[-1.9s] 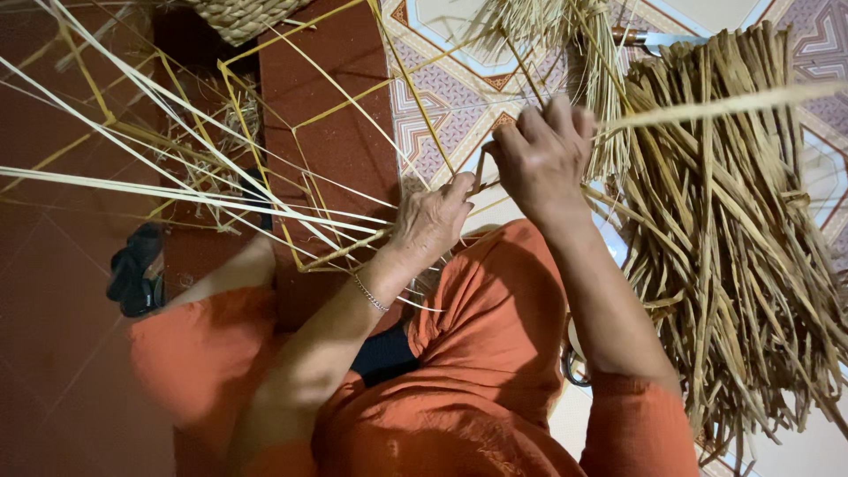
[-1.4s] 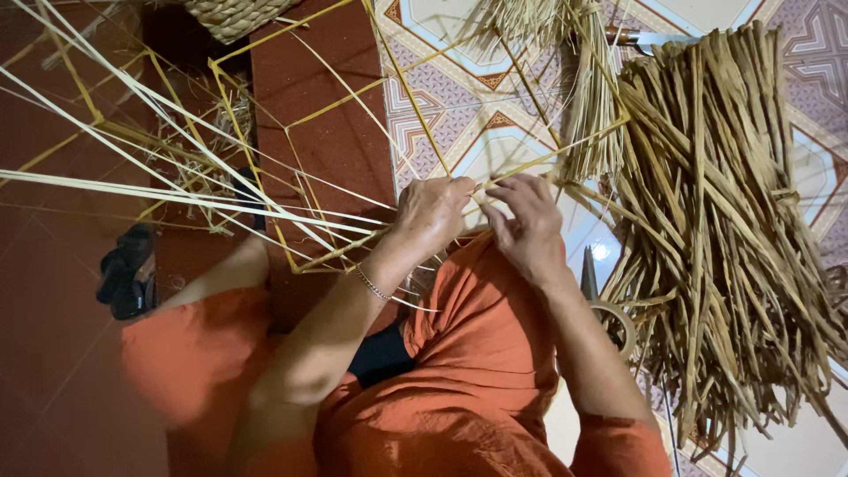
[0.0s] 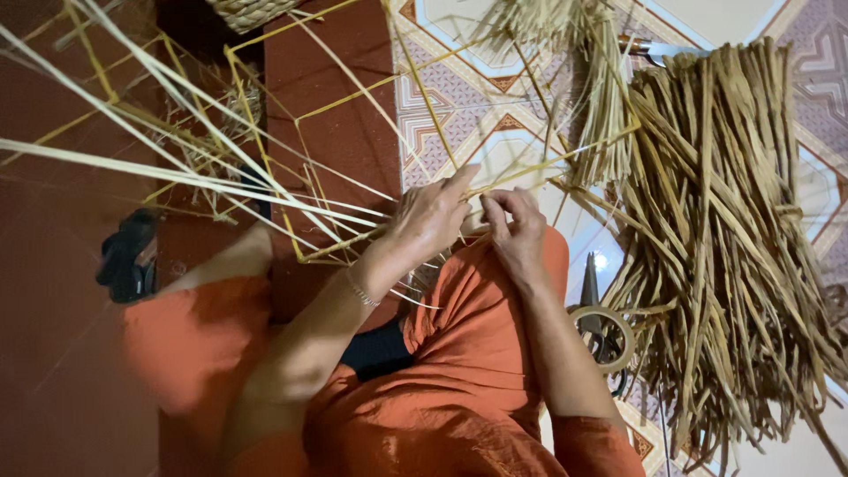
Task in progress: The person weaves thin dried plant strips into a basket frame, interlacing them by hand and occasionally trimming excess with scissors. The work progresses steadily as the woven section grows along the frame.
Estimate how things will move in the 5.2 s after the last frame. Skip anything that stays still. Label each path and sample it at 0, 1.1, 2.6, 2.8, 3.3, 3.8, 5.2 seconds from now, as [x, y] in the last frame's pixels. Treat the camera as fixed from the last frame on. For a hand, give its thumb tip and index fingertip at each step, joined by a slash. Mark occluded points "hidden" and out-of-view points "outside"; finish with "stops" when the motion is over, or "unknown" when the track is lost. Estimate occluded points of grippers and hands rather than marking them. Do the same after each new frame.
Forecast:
yellow wire basket frame with pale ribs: [404, 126] [402, 124] [405, 137] [405, 138] [404, 140] [399, 136] [402, 145]
tan dried weaving strip: [519, 175] [507, 187] [495, 182] stops
left hand: [463, 202]/[473, 169] [275, 203]/[260, 190] [347, 252]/[347, 249] [333, 258]/[330, 259] [327, 258]/[323, 255] [323, 274]/[307, 271] [354, 253]/[350, 254]
right hand: [485, 199]/[489, 194] [460, 191]/[462, 193] [457, 189]/[451, 190] [454, 190]/[450, 193] [455, 187]/[452, 189] [454, 187]/[453, 193] [450, 190]/[445, 193]

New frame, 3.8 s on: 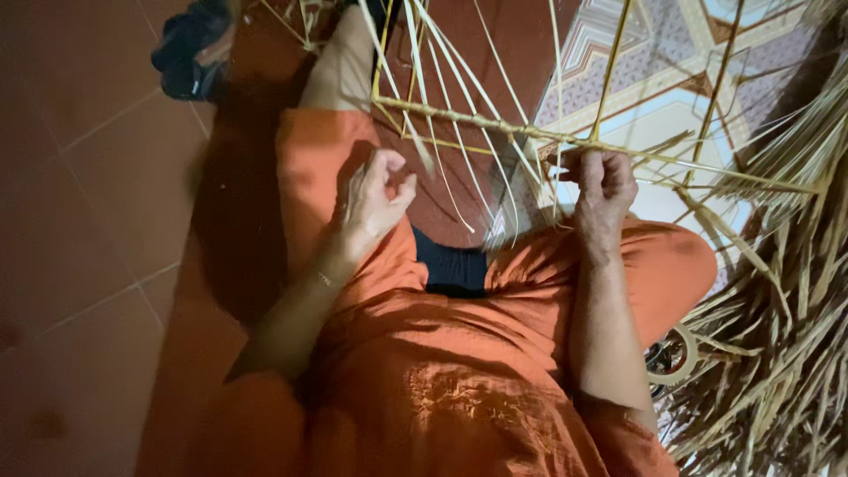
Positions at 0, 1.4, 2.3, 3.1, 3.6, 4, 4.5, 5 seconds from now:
yellow wire basket frame with pale ribs: [567, 69] [565, 81] [564, 88] [552, 87] [554, 91] [556, 80] [561, 79] [571, 79]
left hand: [410, 177]/[396, 166] [458, 171]/[453, 170] [483, 175]/[476, 172] [507, 174]/[509, 170] [498, 183]/[492, 187] [503, 187]/[502, 190] [501, 189]/[483, 204] [553, 183]/[563, 175]
right hand: [592, 154]/[585, 160] [587, 155]/[579, 156] [579, 160]/[569, 163] [576, 158]/[570, 158] [575, 154]/[565, 151] [573, 155]/[566, 155] [574, 158]/[565, 157] [575, 170]/[565, 168]

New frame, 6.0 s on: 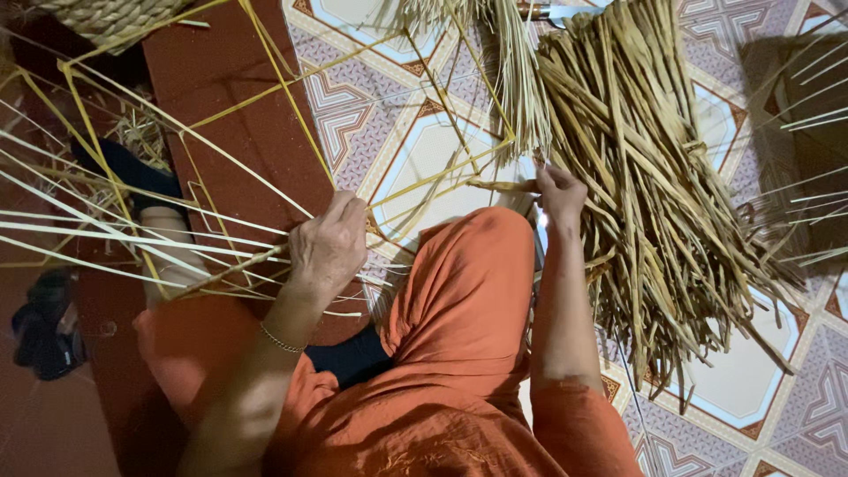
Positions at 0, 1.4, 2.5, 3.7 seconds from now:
yellow wire basket frame with pale ribs: [298, 133] [251, 158] [260, 146] [274, 139]
tan dried weaving strip: [421, 201] [428, 182] [397, 227] [348, 109]
thin pale plant strip: [535, 139] [149, 214] [297, 136] [309, 149]
left hand: [358, 211]/[355, 215] [187, 264]/[199, 250] [346, 176]/[343, 177] [367, 199]/[373, 193]
right hand: [543, 170]/[545, 168] [386, 240]/[388, 215] [412, 242]/[414, 240] [401, 113]/[382, 122]

